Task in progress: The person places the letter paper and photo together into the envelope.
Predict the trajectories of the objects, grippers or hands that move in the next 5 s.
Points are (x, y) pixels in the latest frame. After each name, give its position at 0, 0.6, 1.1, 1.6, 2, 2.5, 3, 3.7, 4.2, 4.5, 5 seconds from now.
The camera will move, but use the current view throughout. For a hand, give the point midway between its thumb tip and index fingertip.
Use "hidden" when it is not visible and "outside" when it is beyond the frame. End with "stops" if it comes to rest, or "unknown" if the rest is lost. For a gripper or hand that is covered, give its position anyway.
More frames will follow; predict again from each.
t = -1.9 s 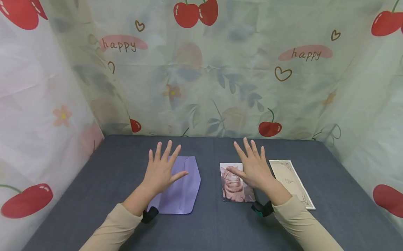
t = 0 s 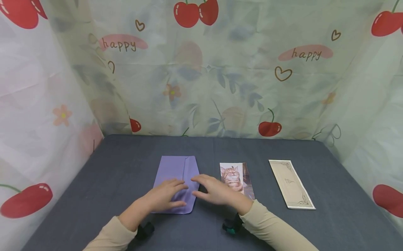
left hand: (187, 193) (187, 195) (186, 197) (184, 201) (181, 202) stops
right hand: (193, 183) (190, 189) (191, 193) (191, 194) (191, 194) (192, 193) (193, 188) (214, 178) (228, 174) (240, 172) (248, 176)

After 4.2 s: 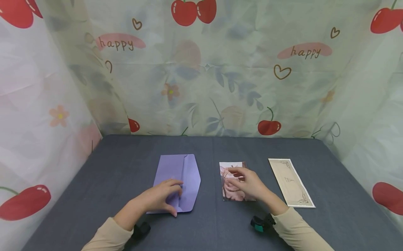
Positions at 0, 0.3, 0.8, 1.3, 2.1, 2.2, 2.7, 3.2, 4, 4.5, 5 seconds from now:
cat photo: (236, 181) (236, 181) (236, 181) (236, 181) (236, 181) (236, 181) (236, 181) (236, 180) (236, 177) (233, 175) (229, 174)
right hand: (228, 174) (240, 171) (248, 175) (247, 177) (247, 179) (247, 179) (248, 179) (248, 177) (247, 173) (245, 170) (242, 169)

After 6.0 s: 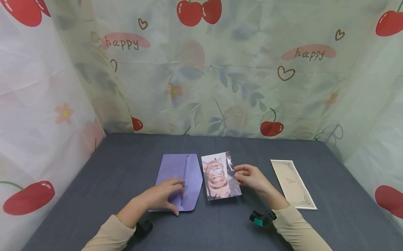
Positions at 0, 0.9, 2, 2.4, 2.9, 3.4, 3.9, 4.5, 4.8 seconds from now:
cat photo: (221, 176) (210, 179) (204, 180) (202, 180) (199, 180) (195, 179) (193, 179) stops
right hand: (233, 170) (223, 173) (217, 174) (214, 174) (211, 174) (208, 174) (204, 174) (200, 174) (198, 175)

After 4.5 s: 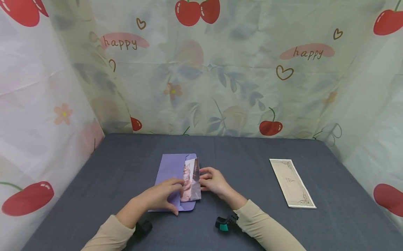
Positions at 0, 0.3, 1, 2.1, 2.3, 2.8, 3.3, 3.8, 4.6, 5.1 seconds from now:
right hand: (200, 174) (198, 175) (193, 176) (188, 177) (188, 177) (187, 177) (186, 178) (186, 178) (200, 176) (220, 173)

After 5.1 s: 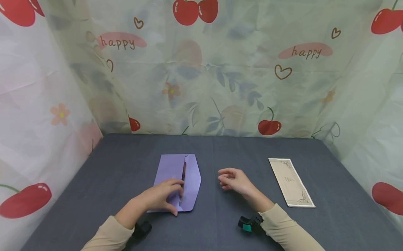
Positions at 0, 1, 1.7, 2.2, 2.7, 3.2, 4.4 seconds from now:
cream letter paper: (290, 181) (290, 181) (290, 181) (290, 181) (289, 182) (289, 181) (280, 172)
right hand: (219, 173) (268, 165) (294, 169) (294, 175) (295, 177) (294, 176) (287, 166)

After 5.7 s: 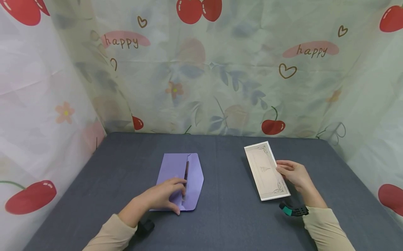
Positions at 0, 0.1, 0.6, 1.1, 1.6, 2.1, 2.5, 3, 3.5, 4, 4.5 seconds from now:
cream letter paper: (266, 170) (265, 171) (260, 171) (255, 171) (248, 171) (241, 171) (236, 173) (230, 173) (224, 174) (218, 175) (214, 177)
right hand: (274, 162) (273, 161) (268, 161) (263, 161) (256, 162) (249, 162) (245, 164) (238, 164) (232, 164) (227, 166) (222, 167)

